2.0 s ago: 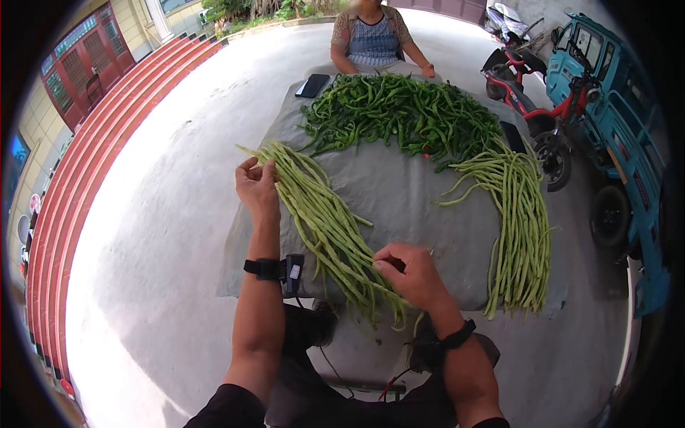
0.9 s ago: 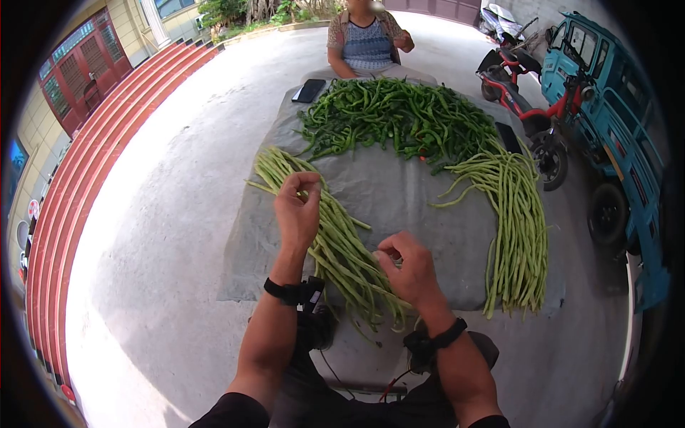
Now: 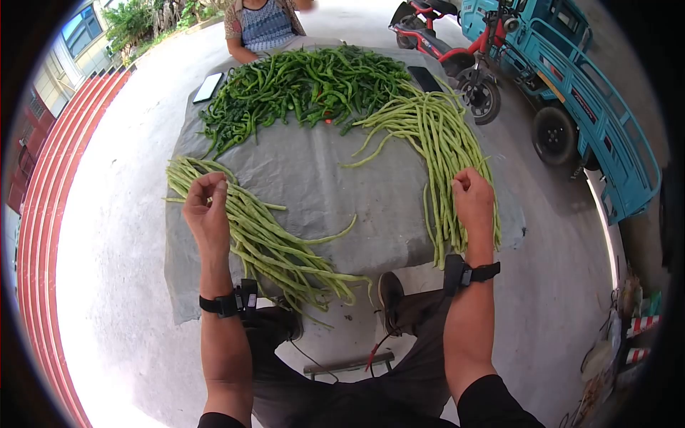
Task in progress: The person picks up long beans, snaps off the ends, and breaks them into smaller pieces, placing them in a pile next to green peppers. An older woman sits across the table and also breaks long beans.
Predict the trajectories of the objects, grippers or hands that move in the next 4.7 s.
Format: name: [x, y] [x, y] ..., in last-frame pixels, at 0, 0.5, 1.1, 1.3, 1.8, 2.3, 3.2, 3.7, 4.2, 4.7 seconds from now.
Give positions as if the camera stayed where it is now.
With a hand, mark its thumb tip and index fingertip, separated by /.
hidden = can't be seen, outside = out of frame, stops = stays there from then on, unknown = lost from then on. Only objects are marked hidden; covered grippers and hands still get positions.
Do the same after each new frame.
long green bean: hidden hidden hidden [425, 155] [440, 152] [415, 137] [374, 176] [361, 195] [365, 200] [368, 204]
left hand: [221, 183]/[221, 179] [223, 183]/[223, 180] [215, 186]/[216, 182] [217, 185]/[219, 182] [231, 184]/[232, 179] [252, 184]/[254, 180] [302, 196]/[310, 184] [275, 190]/[291, 180] [277, 189]/[292, 182] [295, 198]/[301, 191]
right hand: [456, 182]/[461, 181] [433, 200]/[443, 197] [439, 203]/[444, 198] [439, 198]/[445, 197] [452, 170]/[454, 170] [430, 159]/[421, 155] [340, 204]/[343, 193] [331, 216]/[332, 204] [323, 217]/[325, 209] [322, 216]/[322, 208]

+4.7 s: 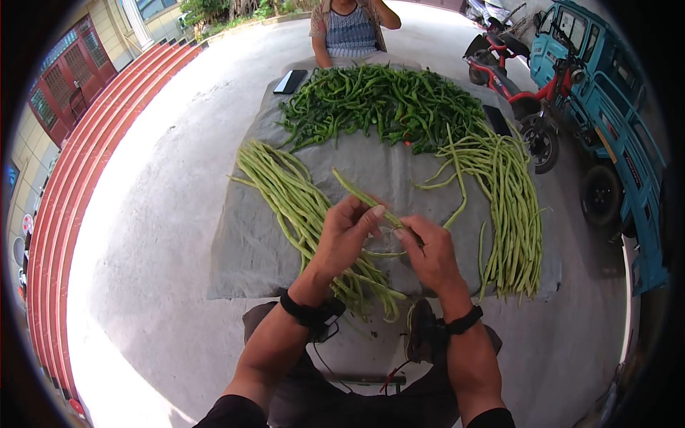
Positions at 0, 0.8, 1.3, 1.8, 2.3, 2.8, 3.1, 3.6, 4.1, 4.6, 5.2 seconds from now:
long green bean: [439, 231] [354, 213] [319, 230] [313, 229] [315, 233] hidden hidden hidden hidden hidden hidden
short thin green bean: [482, 249] [482, 249] [482, 249] [482, 249] [482, 249] [482, 249] [482, 249] [481, 251] [462, 232] [410, 233] [380, 219]
left hand: [380, 211]/[385, 205] [226, 172]/[237, 171] [243, 174]/[236, 174] [246, 175]/[237, 174] [256, 183]/[250, 176] [261, 181]/[254, 174] [264, 182]/[259, 174] [263, 174]/[259, 169] [293, 176]/[293, 170] [384, 222]/[383, 214] [376, 209]/[377, 213]
right hand: [400, 233]/[401, 225] [419, 233]/[424, 228] [393, 257]/[396, 251] [374, 266]/[373, 254] [363, 279]/[367, 270] [375, 297]/[382, 283] [416, 261]/[427, 254] [483, 254]/[494, 249] [463, 235]/[465, 231] [413, 241]/[407, 233] [401, 238]/[398, 236]

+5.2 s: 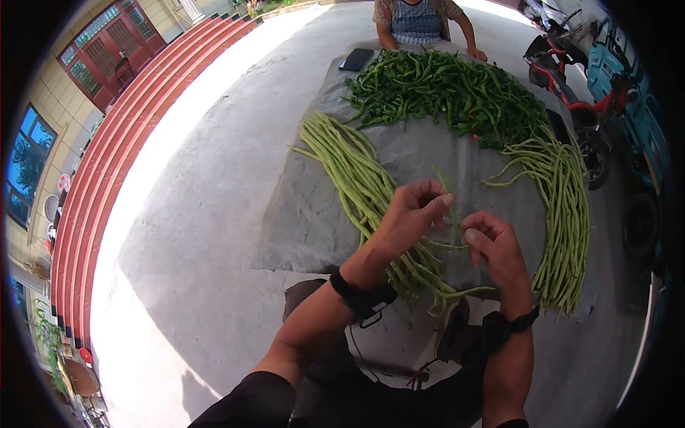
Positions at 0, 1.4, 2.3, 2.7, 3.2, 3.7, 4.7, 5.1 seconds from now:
long green bean: hidden [558, 211] [556, 209] [545, 196] [508, 189] [499, 194] [456, 212] [398, 195]
left hand: [450, 198]/[449, 202] [363, 150]/[359, 150] [366, 155]/[364, 153] [381, 157]/[379, 155] [463, 227]/[470, 216] [479, 241]/[487, 226] [310, 136]/[320, 146] [273, 144]/[285, 148]
right hand: [469, 231]/[466, 229] [532, 231]/[540, 227] [550, 248]/[557, 244] [541, 225]/[545, 221] [508, 213]/[505, 205] [481, 227]/[479, 209] [472, 229]/[476, 219] [481, 232]/[486, 225]

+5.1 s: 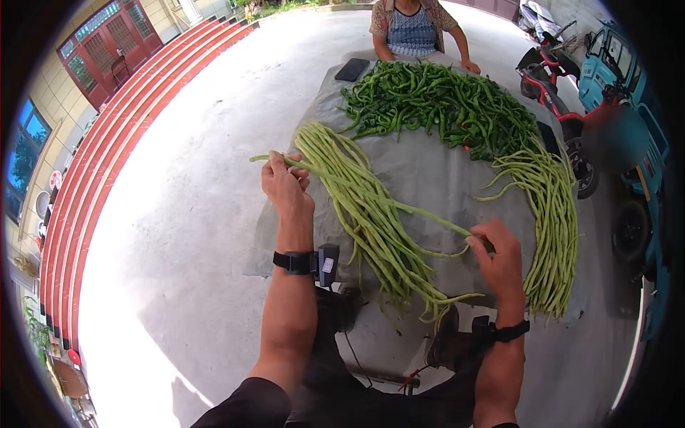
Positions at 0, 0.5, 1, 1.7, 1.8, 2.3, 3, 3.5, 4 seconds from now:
long green bean: [394, 204] [379, 218] [369, 214] [383, 231] hidden hidden hidden hidden hidden
long pale green bean: hidden hidden hidden hidden hidden [546, 232] [541, 231] [542, 218] [515, 212]
left hand: [271, 151]/[282, 155] [311, 154]/[306, 146] [321, 157]/[312, 145] [330, 167]/[334, 155] [329, 166]/[334, 155] [335, 156]/[335, 149] [344, 158]/[343, 154] [384, 170]/[387, 165] [475, 271]/[499, 249]
right hand: [472, 240]/[477, 233] [448, 252]/[452, 248] [430, 259]/[435, 254] [431, 280]/[435, 273] [439, 278]/[442, 269] [533, 253]/[542, 247] [525, 257]/[533, 249] [537, 227]/[538, 221] [506, 221]/[505, 217]

